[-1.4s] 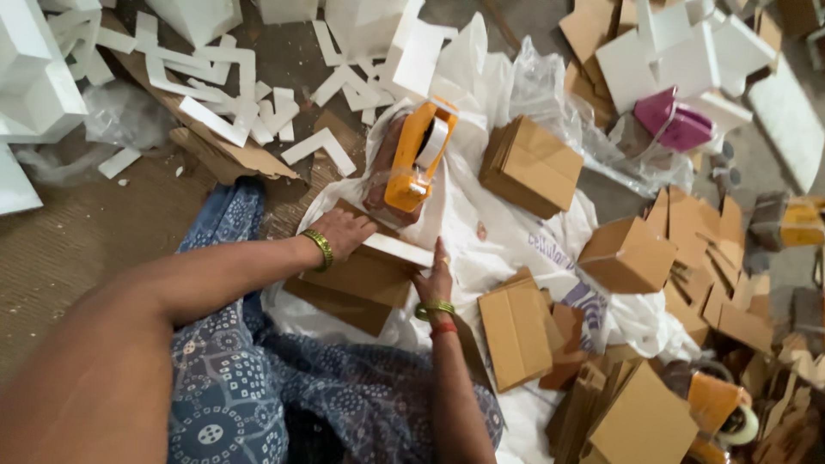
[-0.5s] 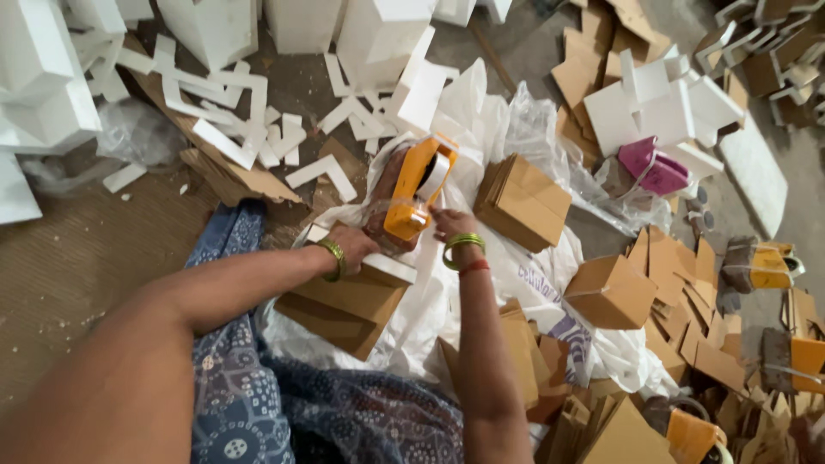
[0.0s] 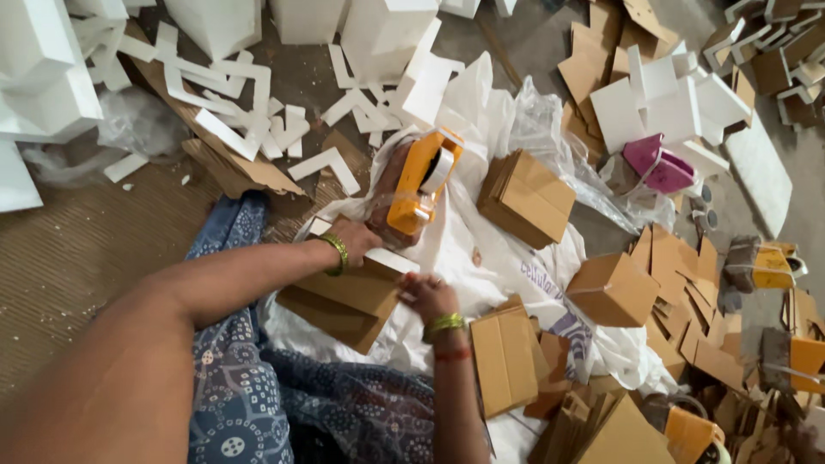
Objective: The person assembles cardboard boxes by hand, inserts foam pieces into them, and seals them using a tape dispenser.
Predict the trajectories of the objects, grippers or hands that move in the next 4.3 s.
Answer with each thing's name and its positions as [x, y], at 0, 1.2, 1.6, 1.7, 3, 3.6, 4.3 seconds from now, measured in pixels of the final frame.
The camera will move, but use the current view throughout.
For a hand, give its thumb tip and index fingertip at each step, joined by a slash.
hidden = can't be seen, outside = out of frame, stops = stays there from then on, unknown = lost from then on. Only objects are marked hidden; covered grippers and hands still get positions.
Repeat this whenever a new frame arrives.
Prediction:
cardboard-lined foam corner: [357, 273] [357, 277] [354, 273] [353, 281] [394, 294] [398, 288] [393, 299]
left hand: [358, 260]/[370, 252] [353, 265]/[371, 255] [354, 268]/[375, 263] [360, 268]/[373, 263] [375, 272]/[392, 243] [376, 269]/[396, 249] [381, 279]/[391, 252]
right hand: [418, 279]/[415, 278] [414, 226]/[410, 227] [390, 250]/[388, 250] [390, 260]/[388, 261] [436, 206]/[434, 213] [387, 275]/[380, 277] [421, 224]/[418, 231]

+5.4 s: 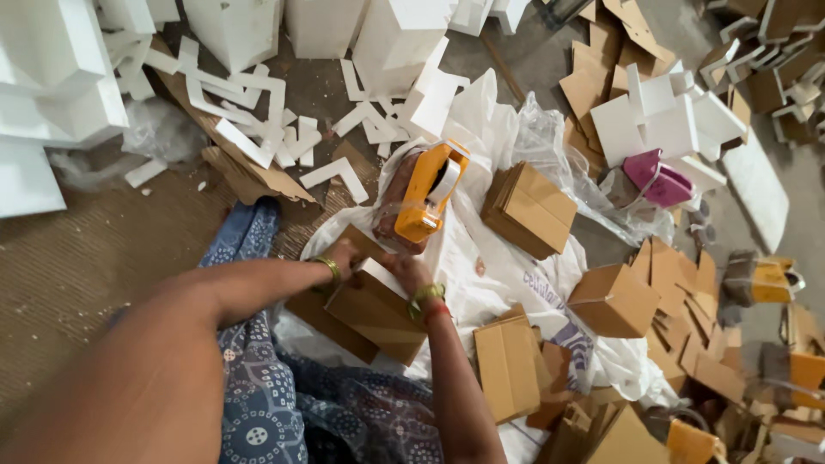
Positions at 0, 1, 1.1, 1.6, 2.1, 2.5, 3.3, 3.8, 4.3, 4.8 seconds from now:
cardboard-lined foam corner: [378, 304] [360, 274] [359, 276] [358, 271] [360, 278] [355, 284] [353, 294] [360, 284] [406, 307] [412, 295]
left hand: [362, 282]/[366, 251] [384, 259]/[398, 259] [376, 266]/[397, 259] [373, 250]/[388, 248] [369, 265]/[384, 260] [366, 268]/[382, 264] [369, 273]/[374, 268] [341, 250]/[366, 241] [386, 281]/[407, 258] [397, 278]/[406, 258]
right hand: [385, 265]/[386, 253] [448, 239]/[447, 238] [439, 222]/[437, 225] [433, 269]/[423, 267] [399, 291]/[414, 294] [432, 258]/[434, 255] [390, 286]/[385, 272] [385, 303]/[396, 277] [430, 216]/[430, 222] [403, 292]/[399, 297]

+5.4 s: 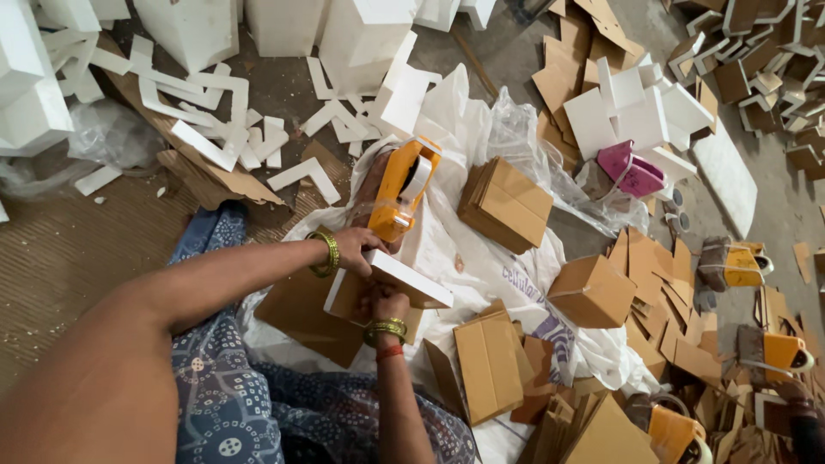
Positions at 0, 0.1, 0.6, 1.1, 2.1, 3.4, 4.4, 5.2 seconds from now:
cardboard-lined foam corner: [387, 289] [387, 289] [381, 304] [365, 296] [366, 323] hidden hidden hidden
white foam corner piece: hidden hidden hidden hidden hidden [504, 311] [392, 299] [353, 288]
creased brown cardboard sheet: [300, 309] [300, 309] [300, 309] [300, 309] [300, 309] [300, 309] [300, 309] [419, 250]
left hand: [365, 273]/[385, 253] [366, 277]/[389, 254] [372, 285]/[383, 258] [362, 277]/[372, 254] [331, 180]/[349, 179] [473, 309]/[508, 300] [358, 226]/[355, 224] [364, 236]/[379, 229]
right hand: [377, 283]/[368, 288] [374, 281]/[368, 291] [410, 234]/[404, 242] [391, 231]/[389, 231] [408, 349]/[427, 319] [503, 328]/[523, 289] [428, 325]/[452, 308] [386, 300]/[403, 279]

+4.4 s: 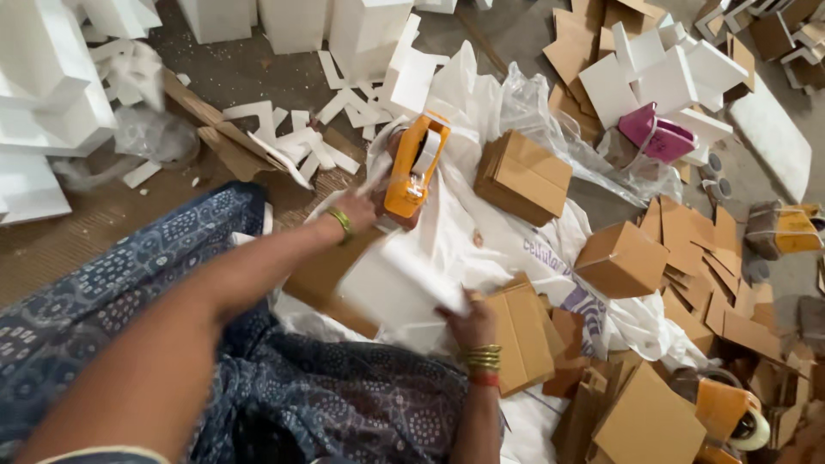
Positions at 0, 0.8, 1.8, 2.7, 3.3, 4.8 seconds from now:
white foam corner piece: [400, 286] [360, 277] [368, 261] [374, 266] [378, 262] [384, 254]
creased brown cardboard sheet: [322, 281] [391, 239] hidden hidden hidden hidden
folded brown cardboard sheet: [520, 335] [520, 335] [505, 311] [347, 286] [365, 284] [370, 278]
left hand: [366, 220]/[364, 219] [370, 229]/[385, 220] [355, 251]/[372, 233] [348, 270]/[375, 244] [359, 265]/[376, 243] [370, 248]/[378, 239]
right hand: [437, 308]/[461, 290] [394, 287]/[408, 265] [515, 315]/[532, 304] [361, 274]/[353, 262] [395, 273]/[426, 251] [398, 273]/[416, 260]

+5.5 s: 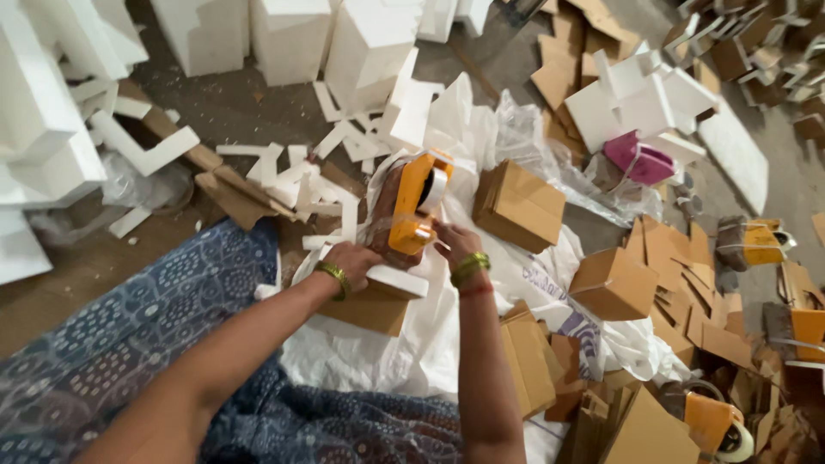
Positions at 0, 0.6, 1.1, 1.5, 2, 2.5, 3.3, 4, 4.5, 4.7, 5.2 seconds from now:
white foam corner piece: [376, 282] [376, 284] [370, 286] [372, 289] [374, 297] [399, 302] [412, 293] [413, 296] [421, 310] [419, 317] [410, 304]
folded brown cardboard sheet: [366, 308] [359, 304] [361, 310] [364, 316] [366, 323] [387, 319] [394, 309] [407, 324] [421, 335] [416, 337] [399, 332]
left hand: [363, 278]/[381, 269] [360, 275]/[372, 268] [355, 277]/[377, 265] [359, 281]/[374, 274] [362, 285]/[368, 284] [370, 282]/[379, 255] [389, 275]/[394, 254] [404, 293]/[408, 267] [416, 300]/[415, 275] [410, 307]/[411, 282] [400, 299]/[399, 275]
right hand: [437, 226]/[433, 231] [393, 294]/[390, 293] [423, 251]/[416, 253] [412, 252]/[405, 251] [400, 287]/[408, 271] [444, 228]/[446, 228] [385, 289]/[385, 288] [428, 259]/[431, 263] [434, 254]/[429, 263] [424, 256]/[416, 259] [414, 246]/[411, 248]

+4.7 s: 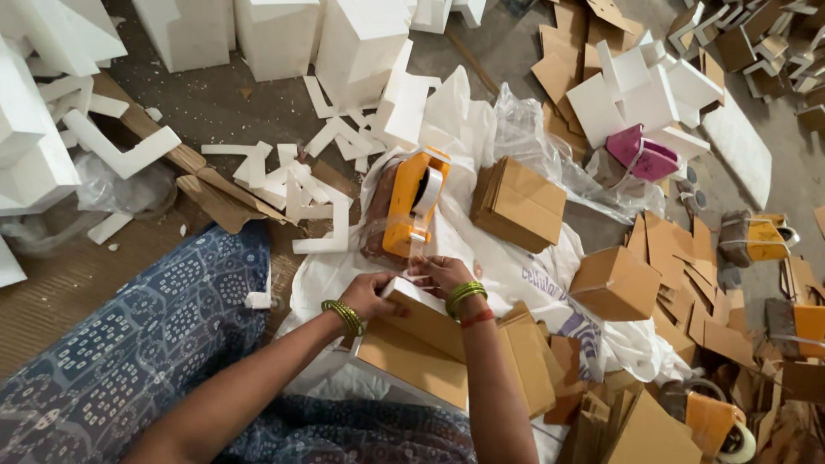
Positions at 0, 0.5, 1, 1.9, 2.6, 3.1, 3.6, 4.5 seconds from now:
white foam corner piece: [415, 325] [406, 310] [394, 313] [402, 315] [415, 294] [374, 290] [365, 285] [368, 288]
folded brown cardboard sheet: [412, 345] [395, 339] [381, 338] [386, 337] [408, 310] [366, 318] [361, 313] [356, 318]
left hand: [406, 314]/[408, 288] [397, 305]/[395, 280] [381, 310]/[381, 284] [380, 310]/[378, 282] [392, 295]/[384, 276] [374, 292]/[385, 277] [368, 283]/[384, 267] [361, 295]/[382, 273]
right hand: [421, 261]/[413, 263] [411, 250]/[408, 252] [381, 269]/[390, 266] [384, 285]/[393, 282] [425, 303]/[448, 295] [440, 239]/[441, 238] [419, 267]/[417, 273] [421, 253]/[417, 256]

